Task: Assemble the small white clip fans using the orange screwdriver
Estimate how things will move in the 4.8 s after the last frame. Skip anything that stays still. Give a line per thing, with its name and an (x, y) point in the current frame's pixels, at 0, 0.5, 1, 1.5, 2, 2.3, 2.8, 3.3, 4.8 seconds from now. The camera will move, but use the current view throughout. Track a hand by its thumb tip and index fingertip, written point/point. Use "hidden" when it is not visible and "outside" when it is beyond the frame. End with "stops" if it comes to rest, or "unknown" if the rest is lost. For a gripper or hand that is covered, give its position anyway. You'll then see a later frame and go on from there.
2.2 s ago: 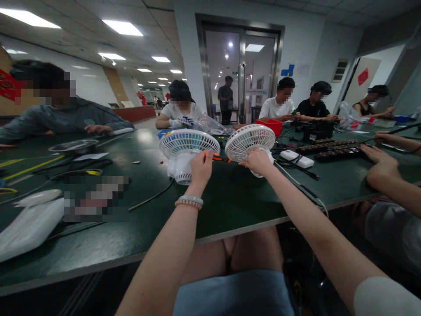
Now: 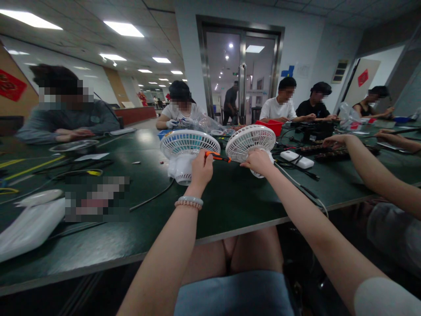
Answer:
left hand: (210, 156)/(212, 157) (211, 156)/(212, 153) (210, 156)/(212, 153) (213, 155)/(215, 157) (221, 160)/(215, 159) stops

